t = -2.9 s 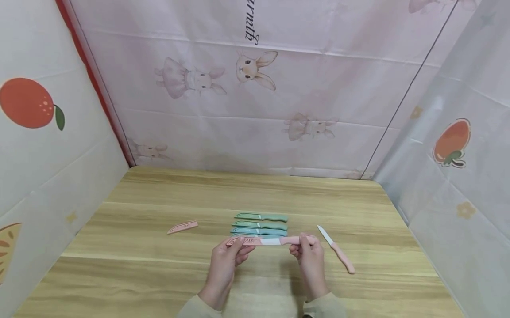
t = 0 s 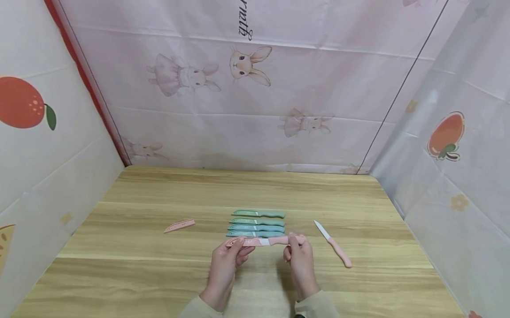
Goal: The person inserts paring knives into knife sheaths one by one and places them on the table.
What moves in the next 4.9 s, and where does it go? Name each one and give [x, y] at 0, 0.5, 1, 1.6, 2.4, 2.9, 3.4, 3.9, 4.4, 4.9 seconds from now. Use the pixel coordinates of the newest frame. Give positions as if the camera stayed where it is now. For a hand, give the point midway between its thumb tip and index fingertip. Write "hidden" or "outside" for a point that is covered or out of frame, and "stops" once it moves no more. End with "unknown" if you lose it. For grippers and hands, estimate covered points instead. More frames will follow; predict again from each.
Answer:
pink paring knife: [273, 241] [273, 241] [272, 242] [270, 242] [267, 239] [263, 232] [261, 229] [260, 241] stops
pink knife sheath: [243, 242] [243, 243] [244, 243] [245, 244] [244, 240] [243, 233] [241, 228] [240, 241] stops
left hand: [242, 237] [242, 238] [242, 237] [243, 238] [237, 234] [225, 230] [223, 229] [228, 246] stops
right hand: [285, 235] [285, 236] [284, 236] [282, 237] [285, 235] [288, 229] [283, 234] [277, 243] stops

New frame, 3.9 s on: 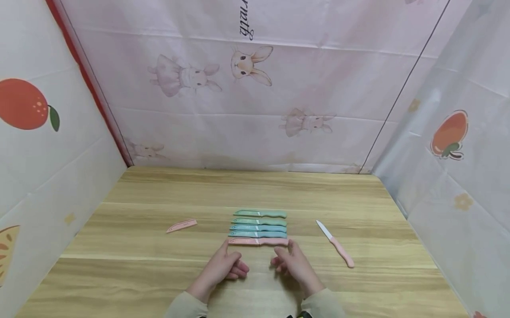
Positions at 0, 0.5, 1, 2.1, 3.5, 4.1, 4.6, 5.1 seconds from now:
pink paring knife: [335, 243] [335, 243] [335, 243] [335, 243] [334, 234] [305, 240] [294, 243] [287, 244]
pink knife sheath: [182, 225] [182, 225] [182, 225] [183, 225] [217, 235] [244, 244] stops
left hand: [230, 246] [230, 250] [227, 248] [173, 232] [210, 229] [233, 239] stops
right hand: [279, 243] [277, 246] [278, 246] [339, 244] [339, 237] [322, 232] [309, 234] [302, 236]

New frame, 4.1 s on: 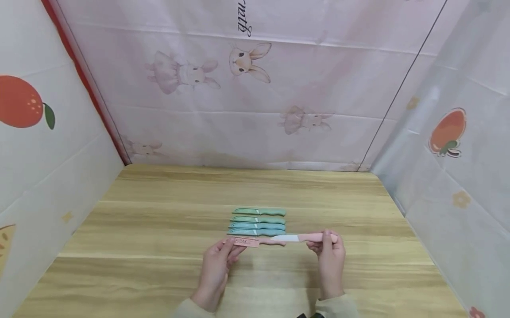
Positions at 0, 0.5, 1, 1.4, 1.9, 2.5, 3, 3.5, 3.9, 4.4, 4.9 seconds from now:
pink paring knife: [304, 238] [292, 241] [286, 242] [278, 243] [275, 244] [271, 244] [270, 244] stops
right hand: [321, 230] [308, 232] [300, 234] [294, 236] [290, 236] [286, 238] stops

